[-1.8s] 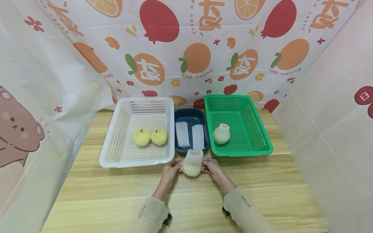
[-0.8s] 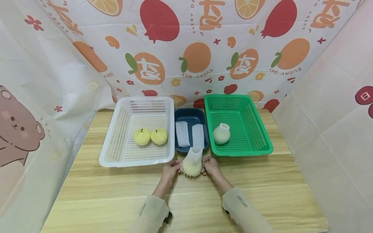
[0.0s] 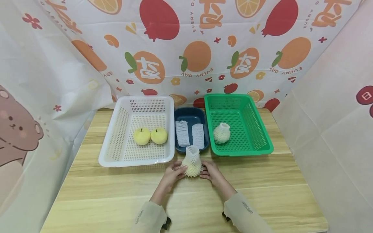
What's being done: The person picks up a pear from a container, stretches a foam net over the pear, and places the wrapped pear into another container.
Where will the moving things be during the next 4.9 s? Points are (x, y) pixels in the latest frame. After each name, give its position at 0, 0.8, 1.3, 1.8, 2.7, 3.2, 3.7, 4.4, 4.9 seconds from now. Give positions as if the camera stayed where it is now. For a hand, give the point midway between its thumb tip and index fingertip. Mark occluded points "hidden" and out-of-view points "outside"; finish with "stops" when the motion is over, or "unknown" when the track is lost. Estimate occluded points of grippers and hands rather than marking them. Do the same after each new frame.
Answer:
yellow pear: (192, 168) (192, 166) (192, 166) (192, 166) (192, 165) (191, 164) (192, 164) (192, 161) (193, 157)
white foam net: (192, 162) (192, 161) (192, 161) (192, 163) (192, 164) (191, 164) (192, 164) (191, 159) (192, 155)
left hand: (174, 165) (174, 167) (173, 168) (172, 169) (172, 170) (175, 164) (181, 164) (179, 159) (179, 147)
right hand: (191, 163) (191, 167) (191, 167) (191, 168) (191, 168) (191, 158) (188, 163) (187, 159) (188, 156)

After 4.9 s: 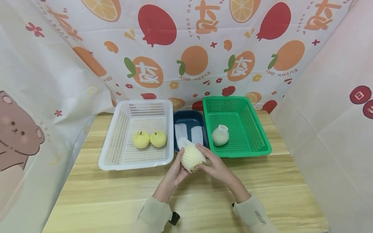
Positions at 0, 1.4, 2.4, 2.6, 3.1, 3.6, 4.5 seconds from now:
yellow pear: (192, 158) (189, 155) (194, 157) (198, 158) (202, 157) (199, 157) (197, 156)
white foam net: (191, 156) (188, 153) (194, 159) (198, 161) (202, 159) (199, 158) (197, 157)
left hand: (178, 149) (177, 148) (183, 153) (187, 154) (191, 152) (184, 154) (179, 156)

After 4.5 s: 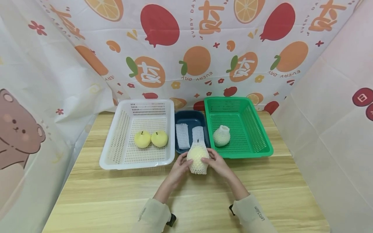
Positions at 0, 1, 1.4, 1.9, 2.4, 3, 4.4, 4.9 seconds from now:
yellow pear: (198, 157) (198, 158) (206, 157) (234, 139) (247, 131) (241, 134) (238, 137) (238, 137)
white foam net: (198, 157) (197, 158) (206, 156) (235, 138) (249, 130) (242, 132) (239, 136) (239, 136)
left hand: (180, 157) (182, 161) (186, 153) (202, 151) (205, 152) stops
right hand: (193, 154) (191, 156) (198, 153) (228, 136) (241, 128) (234, 131) (233, 131) (239, 126)

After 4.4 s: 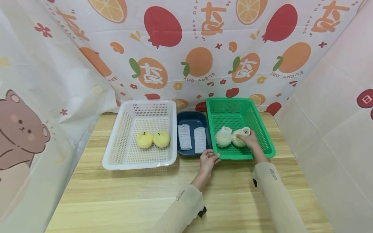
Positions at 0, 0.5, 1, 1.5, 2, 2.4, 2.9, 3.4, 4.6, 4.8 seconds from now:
yellow pear: (145, 140) (145, 140) (145, 140) (145, 140) (145, 140) (146, 139) (146, 139) (142, 137) (155, 135) (162, 137)
left hand: (207, 153) (206, 153) (182, 143) (145, 129) (133, 132) (135, 136) (134, 135) (131, 133) (146, 129) (152, 133)
right hand: (235, 132) (242, 127) (208, 133) (168, 155) (164, 157) (164, 157) (164, 156) (164, 156) (165, 157) (170, 154)

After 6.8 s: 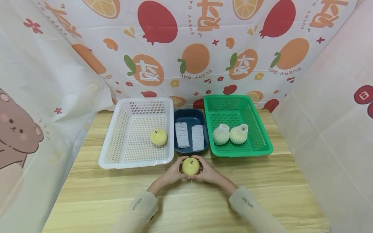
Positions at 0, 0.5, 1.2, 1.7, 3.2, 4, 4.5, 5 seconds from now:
left hand: (179, 167) (180, 168) (180, 169) (179, 163) (171, 152) stops
right hand: (182, 167) (182, 168) (182, 169) (182, 169) (176, 143) (172, 147) (177, 143) (182, 137)

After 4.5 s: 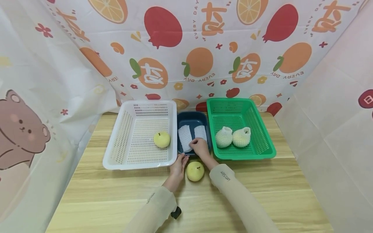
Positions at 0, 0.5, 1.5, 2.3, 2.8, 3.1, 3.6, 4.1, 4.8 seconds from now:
white foam net: (185, 138) (187, 133) (190, 134) (191, 143) (199, 146) (191, 150) (196, 155) (201, 161) (199, 161)
left hand: (174, 154) (173, 154) (174, 155) (182, 155) (178, 154) (178, 152) (184, 158) (180, 155) (180, 158)
right hand: (180, 145) (185, 139) (188, 140) (187, 147) (187, 150) (189, 153) (190, 150) (188, 155) (195, 155)

